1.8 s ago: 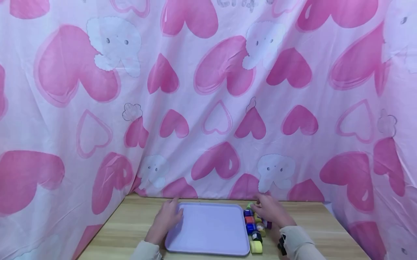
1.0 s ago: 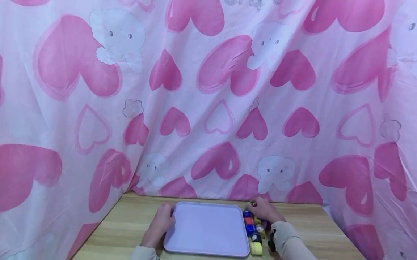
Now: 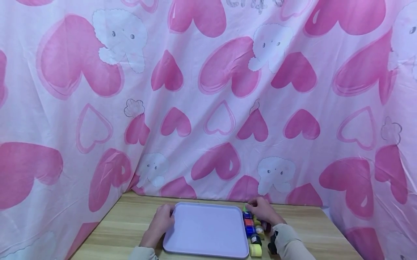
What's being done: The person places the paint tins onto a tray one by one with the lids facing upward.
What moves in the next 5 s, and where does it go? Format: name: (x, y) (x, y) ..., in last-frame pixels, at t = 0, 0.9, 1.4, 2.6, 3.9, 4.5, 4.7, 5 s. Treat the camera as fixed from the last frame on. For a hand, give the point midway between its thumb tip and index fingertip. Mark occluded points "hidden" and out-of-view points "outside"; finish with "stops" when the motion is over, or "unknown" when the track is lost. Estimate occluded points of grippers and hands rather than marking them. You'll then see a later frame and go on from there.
light green paint tin: (246, 209) (237, 210) stops
ochre paint tin: hidden hidden hidden hidden hidden (251, 202) (245, 200) (239, 200)
right hand: (248, 209) (237, 210) (236, 210) (253, 209) (254, 212) (249, 204) (243, 200) (236, 201)

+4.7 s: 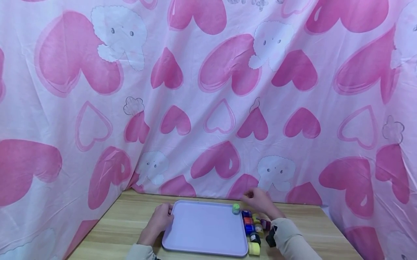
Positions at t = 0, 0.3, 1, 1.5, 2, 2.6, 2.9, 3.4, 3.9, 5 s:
ochre paint tin: (245, 199) (238, 199) (230, 202) (228, 207) stops
right hand: (243, 199) (236, 199) (227, 202) (226, 205) (226, 207) (231, 205) (238, 204) (246, 210) (249, 214) (248, 215)

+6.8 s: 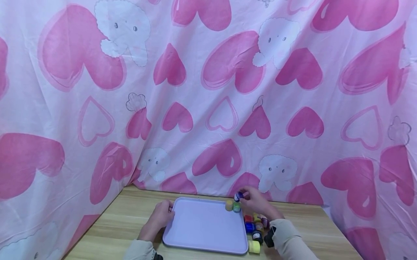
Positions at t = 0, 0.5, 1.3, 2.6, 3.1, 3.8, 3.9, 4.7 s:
dark violet paint tin: (238, 196) (233, 197) (225, 196) (221, 203) stops
right hand: (239, 198) (232, 199) (224, 196) (220, 204) (220, 204) (224, 200) (226, 199) (240, 202)

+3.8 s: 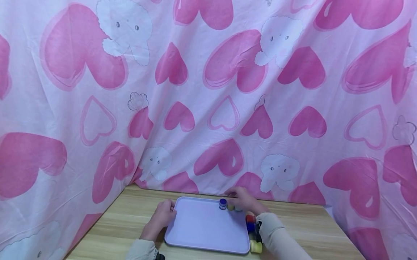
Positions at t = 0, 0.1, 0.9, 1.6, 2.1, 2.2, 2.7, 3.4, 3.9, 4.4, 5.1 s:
red-orange paint tin: (250, 219) (250, 219) (250, 219) (250, 219) (251, 218) (251, 218) (250, 217) (250, 215) (248, 213) (244, 209) (237, 206)
right hand: (226, 199) (227, 199) (241, 202) (250, 211) (251, 218) (251, 220) (250, 218) (249, 216) (247, 213) (243, 210) (235, 206)

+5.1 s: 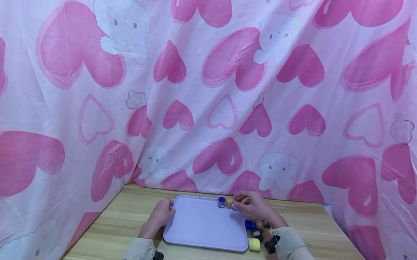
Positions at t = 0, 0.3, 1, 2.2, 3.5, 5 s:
red-orange paint tin: (235, 204) (231, 203) (222, 200) (214, 200) stops
right hand: (234, 204) (229, 203) (222, 202) (213, 203) (219, 197) (248, 205)

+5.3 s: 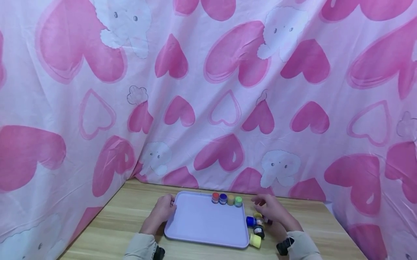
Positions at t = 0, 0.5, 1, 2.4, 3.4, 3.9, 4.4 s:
yellow paint tin: (258, 214) (258, 214) (259, 212) (259, 211) (251, 209) (244, 208) (240, 208)
right hand: (255, 206) (260, 208) (259, 212) (258, 209) (250, 207) (244, 206) (239, 209)

